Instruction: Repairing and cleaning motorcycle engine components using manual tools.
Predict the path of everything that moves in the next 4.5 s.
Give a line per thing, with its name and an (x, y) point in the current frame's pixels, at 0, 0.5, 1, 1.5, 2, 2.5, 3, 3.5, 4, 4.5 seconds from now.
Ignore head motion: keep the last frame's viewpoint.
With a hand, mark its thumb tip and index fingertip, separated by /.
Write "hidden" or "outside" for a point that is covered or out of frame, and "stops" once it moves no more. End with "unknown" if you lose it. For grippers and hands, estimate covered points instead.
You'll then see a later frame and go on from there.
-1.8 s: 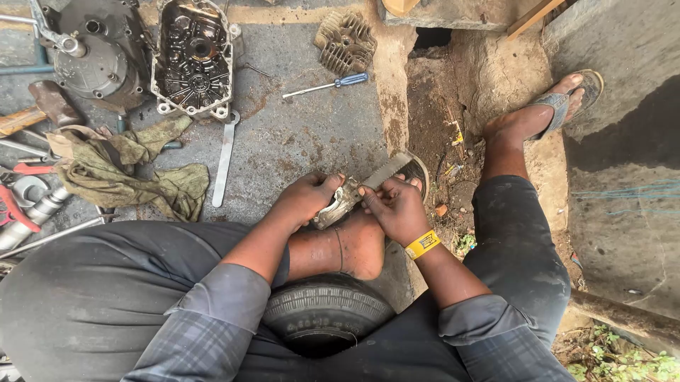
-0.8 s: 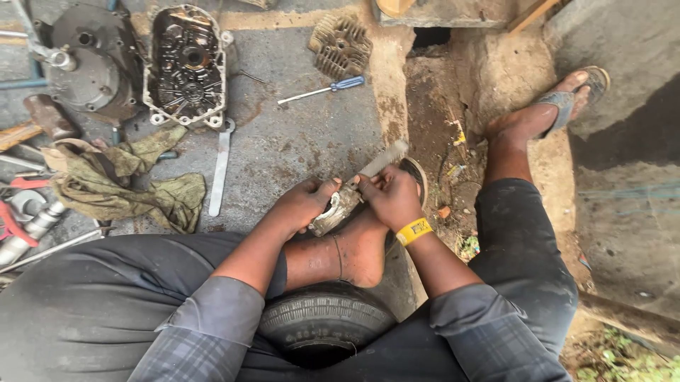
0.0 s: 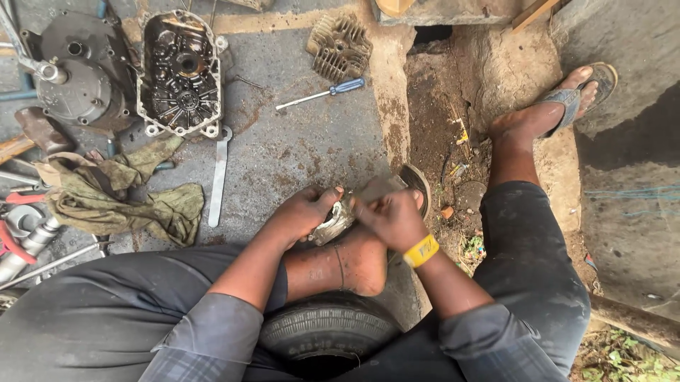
flat metal scraper blade: (378, 188) (393, 194) (398, 198) (398, 193) (393, 187) (402, 184) (394, 179) (399, 175) (383, 174) (369, 176)
left hand: (340, 187)/(330, 200) (340, 187)/(330, 199) (343, 189)/(327, 198) (344, 192)/(331, 197) (346, 190)/(329, 196) (347, 189)/(332, 202) (350, 196)/(339, 201) (349, 197)/(331, 209) stops
right hand: (356, 209)/(366, 213) (367, 206)/(370, 205) (372, 201)/(380, 206) (374, 202)/(376, 201) (369, 206)/(373, 210) (375, 199)/(379, 206) (366, 196)/(375, 201) (374, 192)/(379, 194) (367, 192)/(380, 192) (369, 201)/(373, 197)

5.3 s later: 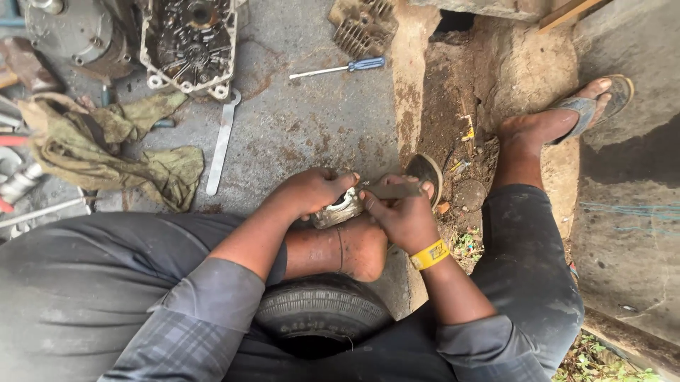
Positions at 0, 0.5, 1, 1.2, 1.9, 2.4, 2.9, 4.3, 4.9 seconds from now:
flat metal scraper blade: (391, 191) (407, 180) (395, 191) (404, 192) (411, 197) (412, 197) (411, 193) stops
right hand: (364, 199)/(372, 197) (373, 196)/(373, 203) (366, 203)/(374, 211) (367, 205)/(367, 209) (377, 201)/(379, 205) (381, 204)/(380, 214) (382, 199)/(378, 213) (383, 196)/(376, 210) (375, 200)/(370, 213)

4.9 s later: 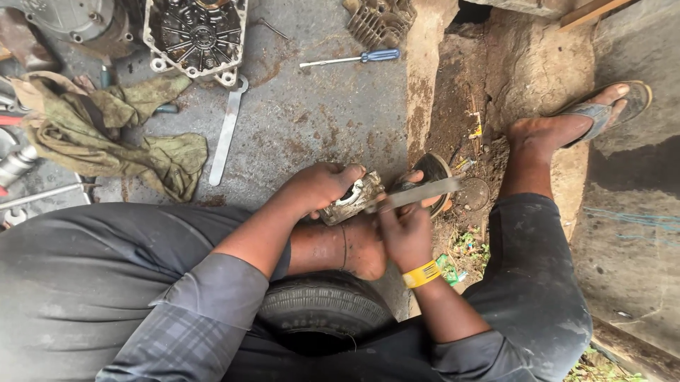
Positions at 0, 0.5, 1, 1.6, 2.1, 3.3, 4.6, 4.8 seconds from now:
flat metal scraper blade: (415, 194) (406, 202) (395, 204) (385, 210) (370, 214) (391, 204) (396, 192) (408, 178)
right hand: (381, 200)/(375, 213) (369, 206)/(369, 211) (357, 213)/(362, 218) (353, 217)/(363, 232) (342, 219)/(345, 221) (357, 209)/(364, 214) (361, 201)/(370, 206) (377, 190)/(394, 204)

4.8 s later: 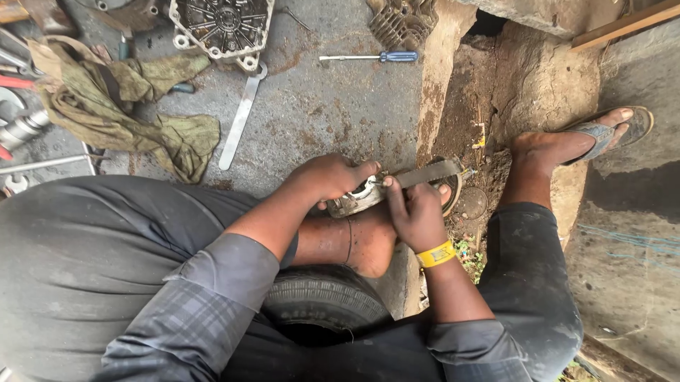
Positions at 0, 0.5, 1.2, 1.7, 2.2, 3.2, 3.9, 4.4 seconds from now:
flat metal scraper blade: (421, 176) (422, 173) (425, 174) (422, 176) (419, 179) (425, 187) (413, 199) (403, 208)
right hand: (389, 186)/(405, 202) (387, 183)/(393, 187) (408, 183)/(410, 170) (405, 184)/(404, 180) (395, 192)/(392, 189) (404, 195)/(402, 191) (397, 199)/(410, 204) (375, 212)/(395, 217)

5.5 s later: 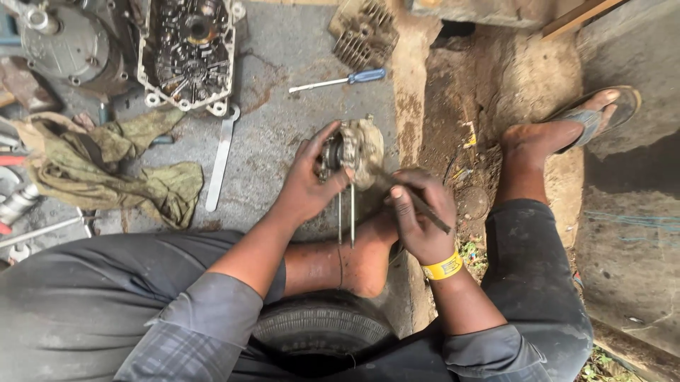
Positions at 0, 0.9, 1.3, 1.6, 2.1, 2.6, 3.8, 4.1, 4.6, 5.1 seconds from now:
small metal engine cylinder with studs: (352, 156) (361, 172) (358, 183) (355, 188) (356, 190) (357, 191) stops
flat metal scraper blade: (412, 198) (411, 193) (431, 177) (416, 175) (412, 162) (411, 161) (412, 169) (405, 164) (419, 165) (419, 167)
left hand: (352, 174)/(335, 123) (369, 199)/(348, 131) (369, 182)/(348, 159) (368, 175)/(345, 164) (368, 178)/(337, 164) (368, 179)/(338, 164) (371, 182)/(340, 164) (368, 184)/(340, 164) (371, 186)/(344, 167) (373, 187)/(347, 168)
right hand: (396, 188)/(400, 178) (387, 183)/(394, 181) (402, 173)/(407, 175) (393, 170)/(403, 176) (390, 160)/(396, 156) (390, 159)/(397, 154) (391, 164)/(399, 165) (383, 162)/(390, 161) (393, 165)/(399, 163) (394, 165)/(400, 165)

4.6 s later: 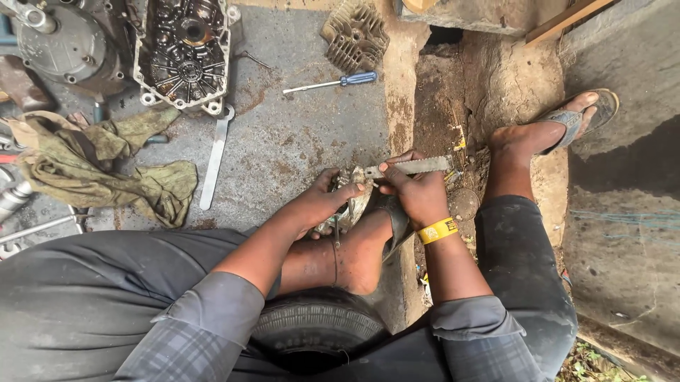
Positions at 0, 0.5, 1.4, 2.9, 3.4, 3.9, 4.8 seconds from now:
small metal engine cylinder with studs: (352, 196) (352, 197) (355, 210) stops
flat metal scraper blade: (409, 167) (409, 169) (405, 167) (405, 184) (401, 186) (411, 185) (411, 180)
left hand: (363, 188)/(336, 170) (364, 188)/(339, 171) (362, 188)/(360, 187) (364, 191)/(353, 194) (366, 191)/(360, 195) (364, 189)/(357, 204) (362, 191)/(355, 195)
right hand: (384, 167)/(390, 165) (385, 167)/(391, 167) (379, 179)/(383, 181) (382, 190)/(389, 194) (377, 188)/(382, 190) (382, 196)/(386, 199) (381, 193)/(386, 199)

